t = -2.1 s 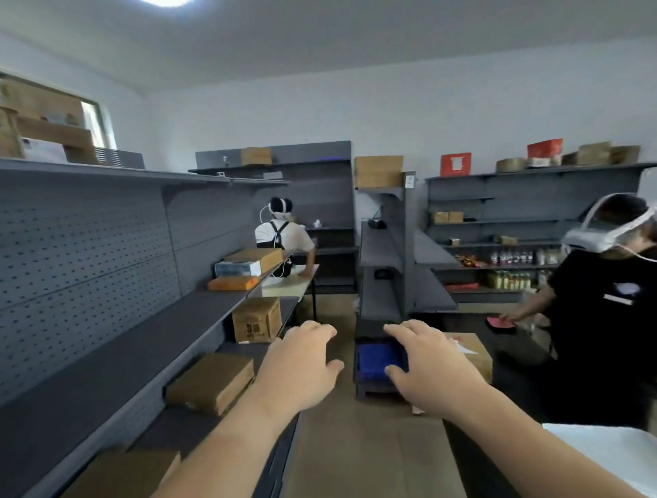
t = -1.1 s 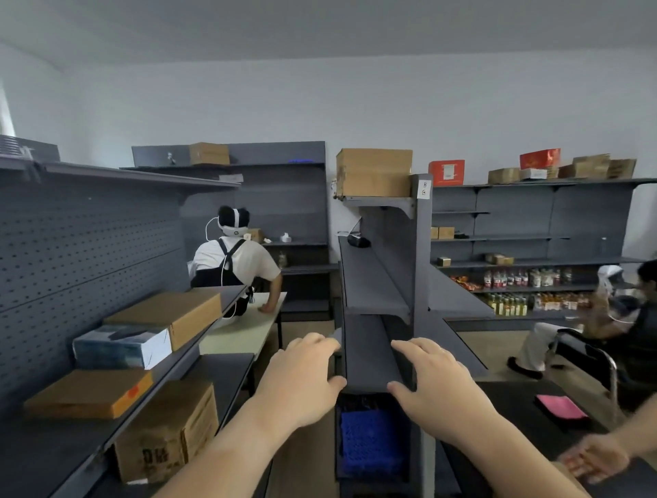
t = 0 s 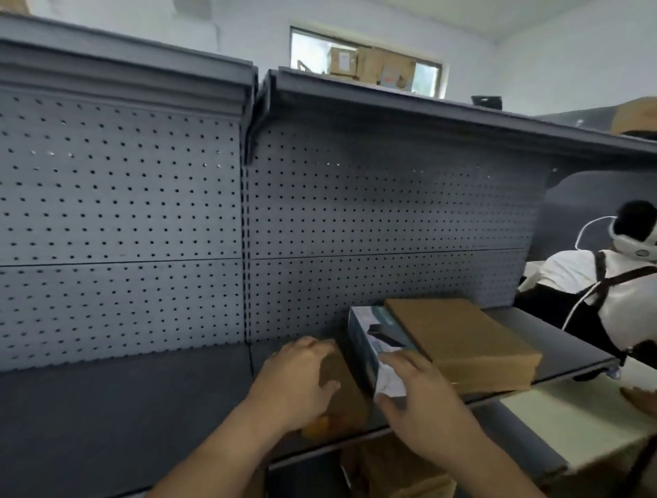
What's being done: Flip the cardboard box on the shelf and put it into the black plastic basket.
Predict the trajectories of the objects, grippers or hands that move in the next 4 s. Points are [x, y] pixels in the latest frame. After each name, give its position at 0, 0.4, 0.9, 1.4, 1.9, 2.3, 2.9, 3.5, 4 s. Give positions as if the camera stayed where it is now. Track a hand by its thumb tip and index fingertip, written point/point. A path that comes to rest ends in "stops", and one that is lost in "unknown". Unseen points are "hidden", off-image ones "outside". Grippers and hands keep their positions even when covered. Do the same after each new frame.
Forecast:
small flat brown cardboard box: [340, 390] [321, 384] [318, 384] [323, 328] [318, 323] [313, 315] [308, 318] [313, 324] [304, 289]
left hand: [341, 376]/[337, 338] [332, 411]/[309, 386] [326, 414]/[306, 389] [311, 383]/[304, 362] [320, 335]/[310, 318] [344, 322]/[312, 290] [320, 325]/[310, 287] [299, 315]/[283, 284] [269, 295]/[255, 282]
right hand: [374, 388]/[376, 347] [351, 413]/[348, 368] [351, 415]/[349, 388] [353, 364]/[364, 337] [343, 354]/[351, 328] [328, 365]/[342, 325] [331, 363]/[327, 335] [343, 346]/[353, 310] [367, 318]/[387, 285]

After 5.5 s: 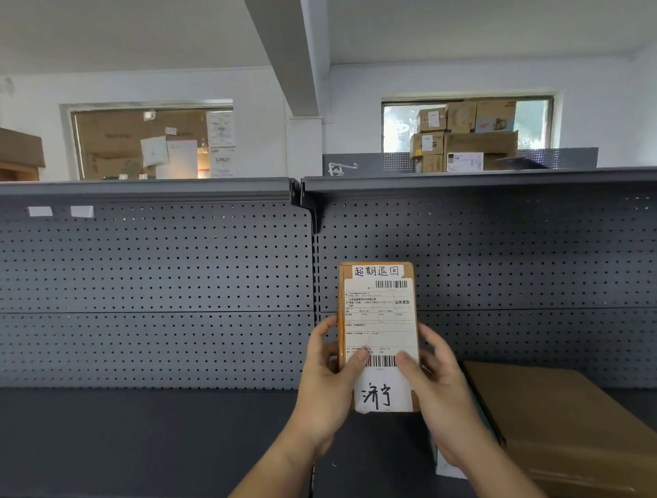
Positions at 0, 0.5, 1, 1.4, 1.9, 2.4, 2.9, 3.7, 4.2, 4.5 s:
small flat brown cardboard box: [379, 337] [396, 337] [342, 351] [36, 452] hidden hidden outside outside outside outside
left hand: [364, 351]/[345, 318] [346, 338]/[339, 316] [262, 379]/[254, 345] outside unknown
right hand: [397, 358]/[410, 325] [415, 358]/[427, 326] [363, 366]/[367, 336] [98, 448]/[106, 399] outside outside outside outside outside outside

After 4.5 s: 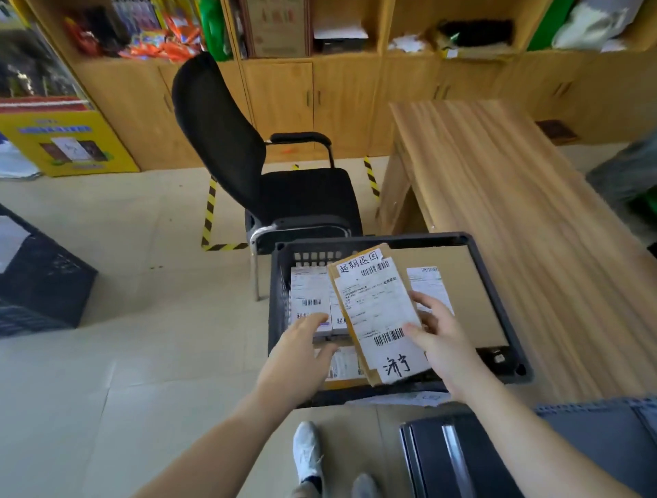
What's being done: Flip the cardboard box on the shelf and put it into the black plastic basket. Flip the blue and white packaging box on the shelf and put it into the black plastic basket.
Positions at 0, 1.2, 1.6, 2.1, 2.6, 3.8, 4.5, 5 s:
small flat brown cardboard box: [379, 314] [329, 354] [331, 349] [332, 347] [339, 340] hidden hidden hidden
left hand: [333, 340]/[326, 309] [314, 346]/[318, 337] [314, 351]/[316, 342] [318, 371]/[320, 353] [343, 246]/[341, 233] unknown
right hand: [405, 326]/[406, 295] [348, 352]/[341, 337] [345, 363]/[346, 356] [344, 365]/[342, 353] [364, 239]/[361, 215] unknown

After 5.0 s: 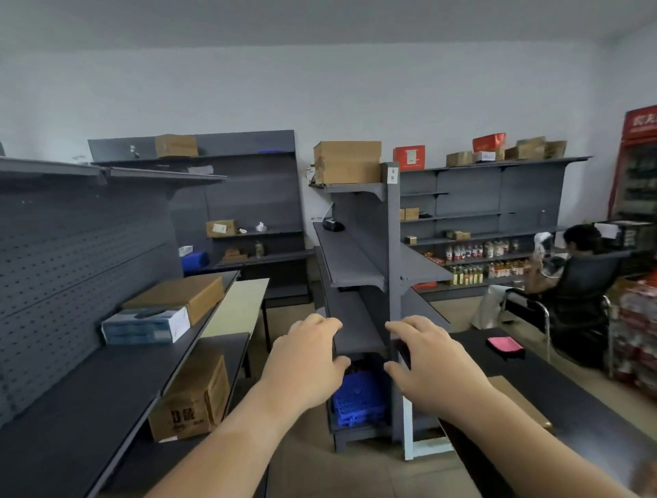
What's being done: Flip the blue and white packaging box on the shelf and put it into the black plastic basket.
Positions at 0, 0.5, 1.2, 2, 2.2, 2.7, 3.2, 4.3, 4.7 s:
blue and white packaging box: [146, 325] [146, 325] [146, 325] [151, 324] [150, 327] [136, 348] [118, 341] [127, 322] [134, 318]
left hand: [349, 352]/[342, 315] [331, 286]/[324, 268] [230, 277]/[221, 268] [176, 320]/[163, 311] [168, 321]/[161, 314] [150, 323]/[141, 326] [153, 340]/[139, 333] [172, 302]/[139, 296] [162, 311]/[141, 296]
right hand: [384, 358]/[386, 316] [354, 281]/[354, 261] [248, 275]/[243, 261] [183, 306]/[168, 306] [179, 307]/[166, 311] [164, 320]/[148, 318] [165, 325]/[155, 318] [165, 307]/[152, 301] [174, 302]/[154, 302]

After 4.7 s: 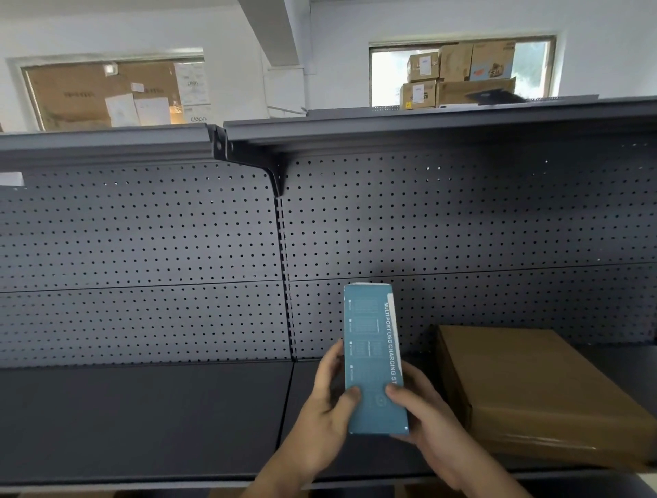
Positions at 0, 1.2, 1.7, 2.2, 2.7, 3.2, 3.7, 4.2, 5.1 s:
blue and white packaging box: [375, 358] [374, 355] [355, 349] [375, 353] [368, 321] [373, 326] [378, 317] [376, 319] [277, 352]
left hand: [355, 387]/[347, 342] [359, 375]/[332, 333] [323, 339]/[299, 318] [324, 355]/[312, 313] [342, 354]/[323, 343] [366, 346]/[346, 309] [366, 340]/[349, 303] [366, 343]/[349, 307] [210, 400]/[192, 370]
right hand: [377, 392]/[385, 362] [383, 396]/[398, 348] [406, 386]/[430, 337] [423, 355]/[434, 297] [378, 342]/[411, 302] [392, 332]/[401, 297] [393, 344]/[400, 310] [391, 349]/[398, 312] [299, 375]/[294, 340]

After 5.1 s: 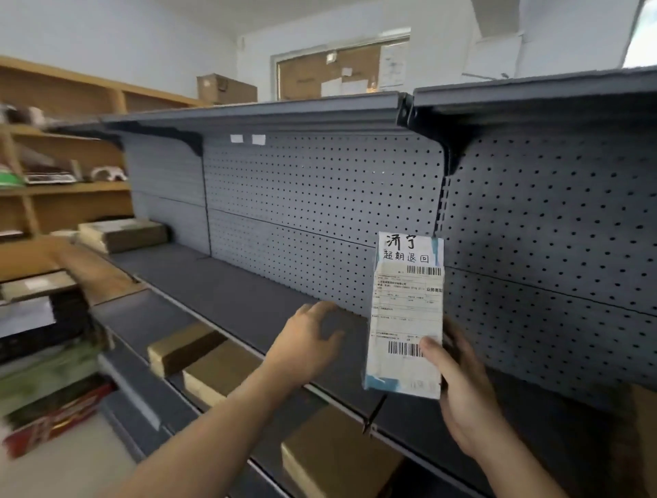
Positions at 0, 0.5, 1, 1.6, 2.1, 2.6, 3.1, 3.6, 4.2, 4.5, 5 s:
blue and white packaging box: [407, 314] [129, 289] outside outside outside outside outside outside outside outside outside
left hand: [342, 329]/[335, 302] [69, 334]/[60, 304] outside outside outside outside outside outside outside outside outside
right hand: [421, 343]/[425, 312] [146, 310]/[151, 288] [10, 287]/[19, 272] outside outside outside outside outside outside outside outside

